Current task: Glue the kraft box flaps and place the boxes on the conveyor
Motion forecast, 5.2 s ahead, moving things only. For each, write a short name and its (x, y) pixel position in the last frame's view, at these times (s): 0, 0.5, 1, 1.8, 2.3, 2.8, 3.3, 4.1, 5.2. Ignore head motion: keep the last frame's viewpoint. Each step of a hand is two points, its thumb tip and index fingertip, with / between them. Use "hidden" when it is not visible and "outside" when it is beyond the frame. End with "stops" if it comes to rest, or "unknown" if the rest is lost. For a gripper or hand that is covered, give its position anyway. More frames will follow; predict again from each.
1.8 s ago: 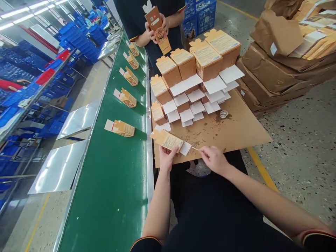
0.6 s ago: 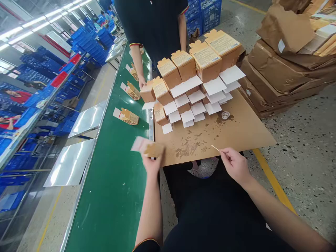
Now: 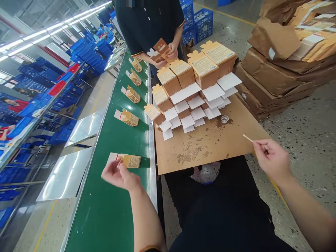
thin glue swab: (248, 139) (232, 123) (225, 119) (197, 160) (212, 156) (217, 154) (213, 152) (240, 145) (201, 154)
small kraft box: (154, 113) (151, 115) (165, 149) (175, 147) (183, 153) (127, 167) (129, 160) (131, 117) (131, 117)
small kraft box: hidden hidden hidden (154, 109) (154, 109) (154, 109) (154, 109) (152, 110) (176, 146)
left hand: (120, 162)/(109, 164) (152, 111)/(153, 111) (169, 153)/(164, 142) (182, 152)/(171, 145) (192, 159)/(180, 151) (142, 161)/(127, 164) (140, 158)/(125, 160) (153, 105)/(152, 110) (183, 152)/(175, 146)
right hand: (251, 142)/(250, 145) (235, 126)/(235, 129) (222, 118)/(227, 122) (202, 161)/(202, 168) (218, 160)/(216, 165) (222, 157)/(221, 160) (218, 154)/(218, 157) (247, 152)/(243, 154) (207, 155)/(206, 160)

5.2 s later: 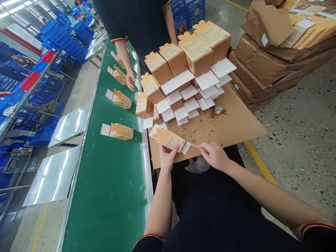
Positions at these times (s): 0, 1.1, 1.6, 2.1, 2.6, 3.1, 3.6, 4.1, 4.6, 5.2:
thin glue swab: (195, 146) (210, 147) (214, 140) (230, 134) (228, 113) (221, 108) (192, 152) (196, 147) (206, 153) (212, 145)
small kraft box: (170, 139) (170, 145) (115, 167) (118, 91) stops
small kraft box: (144, 105) (144, 105) (144, 105) (144, 105) (161, 141) (159, 144) (167, 141) (175, 143) (181, 147) (122, 128)
left hand: (178, 145)/(169, 139) (179, 149)/(165, 144) (133, 163)/(114, 168) (148, 120)/(139, 119) (172, 164)/(160, 157) (159, 142)/(158, 139) (171, 143)/(163, 139) (182, 148)/(167, 142) (187, 149)/(173, 142) (122, 164)/(98, 172)
right hand: (201, 147)/(201, 151) (215, 149)/(214, 153) (220, 143)/(219, 145) (235, 139)/(233, 140) (229, 114)/(232, 119) (217, 105)/(226, 110) (197, 151)/(196, 156) (201, 149)/(201, 155) (212, 156)/(210, 160) (217, 149)/(216, 151)

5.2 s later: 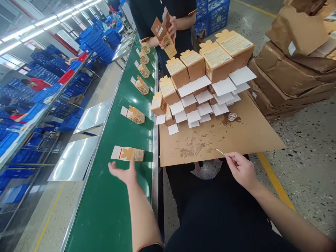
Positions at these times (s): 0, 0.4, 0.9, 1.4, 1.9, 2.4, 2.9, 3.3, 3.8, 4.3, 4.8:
thin glue swab: (221, 153) (231, 151) (238, 119) (234, 115) (197, 158) (215, 154) (222, 152) (229, 147) (252, 145) (260, 145) (267, 144)
small kraft box: (158, 104) (158, 104) (144, 115) (176, 141) (180, 141) (188, 146) (158, 148) (128, 156) (134, 140) (135, 144) (138, 113)
left hand: (132, 158)/(111, 162) (144, 102)/(144, 105) (149, 120)/(149, 117) (184, 149)/(175, 140) (189, 150)/(176, 141) (193, 154)/(183, 145) (169, 151)/(157, 148) (139, 159)/(121, 162) (151, 128)/(142, 124) (142, 144)/(129, 142) (126, 153)/(114, 153)
right hand: (226, 157)/(225, 159) (235, 155)/(233, 157) (243, 122)/(241, 126) (237, 116)/(236, 120) (201, 158)/(201, 165) (221, 158)/(218, 162) (227, 156)/(225, 160) (235, 151)/(232, 154) (257, 150)/(254, 151) (264, 152)/(263, 152) (269, 150)/(272, 151)

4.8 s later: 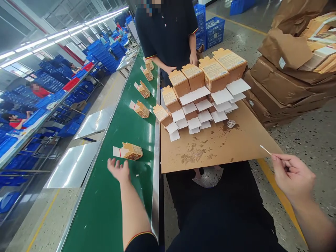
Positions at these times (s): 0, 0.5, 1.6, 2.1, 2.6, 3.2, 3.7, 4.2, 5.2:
thin glue swab: (266, 150) (252, 135) (197, 159) (207, 155) (218, 160) (239, 156) (244, 148) (245, 140) (203, 155)
small kraft box: (162, 115) hidden (181, 144) (185, 150) (172, 151) (133, 157) stops
small kraft box: hidden hidden hidden hidden hidden (152, 92) (152, 92) (158, 110) (183, 143)
right hand: (269, 157)/(271, 158) (255, 138)/(256, 142) (201, 162)/(199, 166) (212, 159)/(209, 163) (223, 164)/(221, 168) (244, 160)/(242, 162) (249, 152)/(247, 155) (250, 142)/(248, 147) (209, 158)/(207, 162)

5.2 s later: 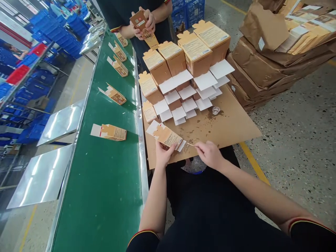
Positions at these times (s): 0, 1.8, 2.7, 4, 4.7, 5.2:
thin glue swab: (191, 144) (221, 134) (217, 110) (197, 147) (200, 157) (206, 150)
small kraft box: (167, 137) (113, 130) stops
small kraft box: hidden (144, 111) (131, 124) (172, 144) (175, 142) (113, 168)
right hand: (197, 146)/(195, 151) (226, 138)/(224, 141) (220, 110)/(218, 112) (202, 150)/(200, 155) (206, 160)/(205, 166) (211, 153)/(211, 156)

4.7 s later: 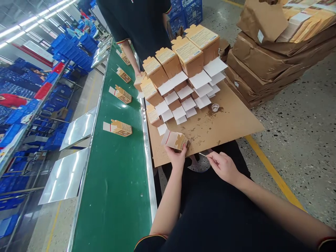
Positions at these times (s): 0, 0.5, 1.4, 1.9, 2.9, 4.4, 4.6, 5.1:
thin glue swab: (203, 155) (208, 147) (225, 111) (219, 107) (199, 149) (227, 125) (224, 111) (218, 107)
small kraft box: (176, 141) (121, 166) (119, 116) stops
small kraft box: (140, 83) (140, 83) (145, 110) (159, 138) (169, 145) (112, 154) stops
small kraft box: (153, 115) (153, 115) (153, 115) (153, 115) (153, 115) (153, 118) (150, 138) (163, 140)
left hand: (185, 143)/(170, 140) (133, 161)/(117, 165) (147, 111)/(144, 107) (168, 144)/(160, 137) (180, 150)/(165, 144) (154, 122)/(154, 122) (152, 139)/(152, 136) (172, 145)/(161, 139)
right hand: (209, 157)/(209, 163) (214, 150)/(214, 153) (228, 113)/(228, 117) (219, 105)/(221, 111) (204, 152)/(203, 158) (231, 127)/(231, 132) (227, 112)/(230, 117) (218, 107)/(221, 112)

